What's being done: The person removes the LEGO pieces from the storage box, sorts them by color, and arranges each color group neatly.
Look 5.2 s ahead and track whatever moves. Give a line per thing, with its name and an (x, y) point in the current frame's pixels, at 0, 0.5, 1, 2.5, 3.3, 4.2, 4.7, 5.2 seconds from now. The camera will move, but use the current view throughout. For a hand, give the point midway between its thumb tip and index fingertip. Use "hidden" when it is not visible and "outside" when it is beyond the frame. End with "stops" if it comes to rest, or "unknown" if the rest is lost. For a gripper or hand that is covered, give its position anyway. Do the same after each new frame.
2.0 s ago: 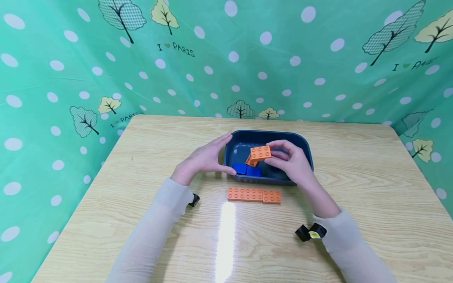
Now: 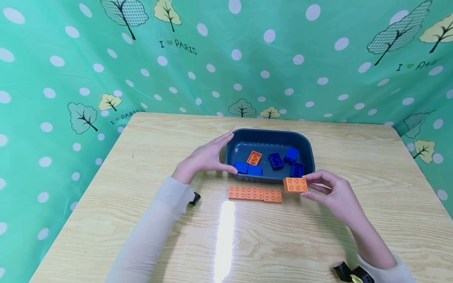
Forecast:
orange LEGO brick: (295, 185) (297, 196) (294, 200) (291, 197) stops
right hand: (302, 188) (301, 197) (299, 203) (294, 200) (295, 198) (295, 193) (288, 183) (281, 172)

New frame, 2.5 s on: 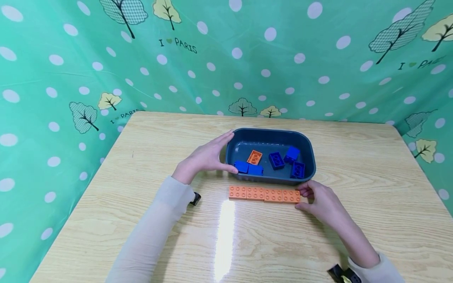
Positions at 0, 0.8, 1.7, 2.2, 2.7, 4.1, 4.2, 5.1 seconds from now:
right hand: (295, 200) (296, 198) (296, 193) (289, 183) (282, 172) (257, 143) (256, 142) (251, 151)

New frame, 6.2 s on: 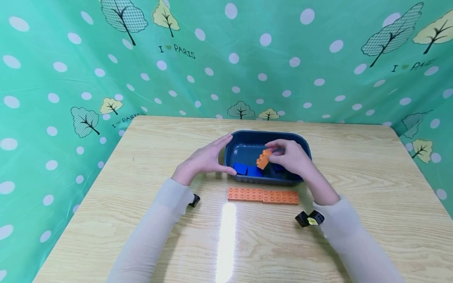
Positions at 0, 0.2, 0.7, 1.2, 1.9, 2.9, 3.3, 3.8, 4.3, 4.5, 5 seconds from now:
orange LEGO brick: (264, 159) (267, 157) (276, 155) (291, 161) (306, 177) (311, 192) (310, 195) (309, 198) stops
right hand: (265, 152) (269, 152) (283, 154) (298, 160) (314, 177) (319, 194) (317, 198) (315, 199) (312, 199) (311, 199) (308, 194)

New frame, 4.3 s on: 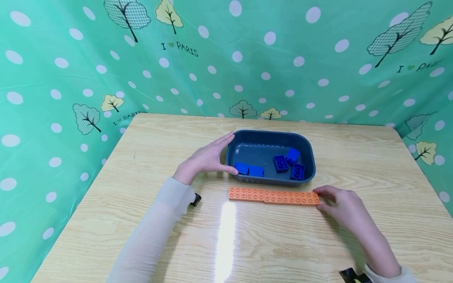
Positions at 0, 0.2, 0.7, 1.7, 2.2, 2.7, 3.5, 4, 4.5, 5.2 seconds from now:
blue LEGO brick: (242, 168) (242, 168) (242, 168) (242, 168) (244, 167) (245, 167) (247, 159) (245, 172) (234, 204) (233, 205)
right hand: (314, 200) (314, 199) (311, 195) (236, 161) (238, 165) (238, 165) (247, 157) (247, 173) (236, 205) (234, 208)

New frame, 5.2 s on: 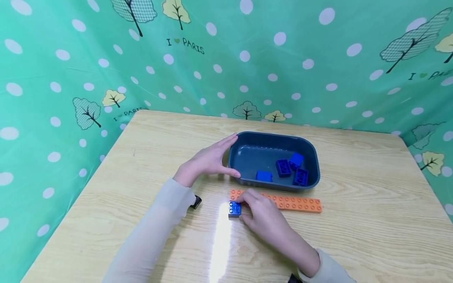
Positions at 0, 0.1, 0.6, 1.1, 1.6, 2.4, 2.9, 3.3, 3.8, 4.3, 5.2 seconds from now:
blue LEGO brick: (264, 176) (264, 176) (264, 176) (264, 176) (264, 176) (264, 176) (261, 174) (253, 177) (250, 175) (248, 176) (245, 173)
right hand: (236, 211) (235, 211) (236, 209) (241, 199) (250, 183) (260, 166) (256, 171) (248, 172) (243, 169) (248, 172) (244, 175)

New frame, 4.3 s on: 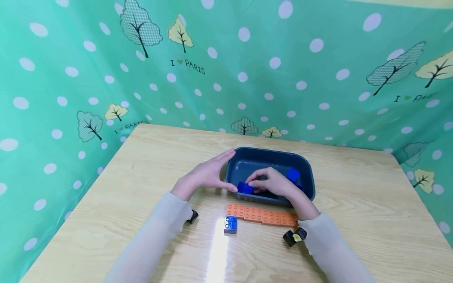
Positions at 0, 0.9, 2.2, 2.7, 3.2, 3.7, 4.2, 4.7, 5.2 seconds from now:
blue LEGO brick: (245, 188) (242, 186) (248, 225) (247, 223) stops
right hand: (245, 184) (241, 188) (249, 227) (248, 224) (245, 225) (260, 199) (282, 169) stops

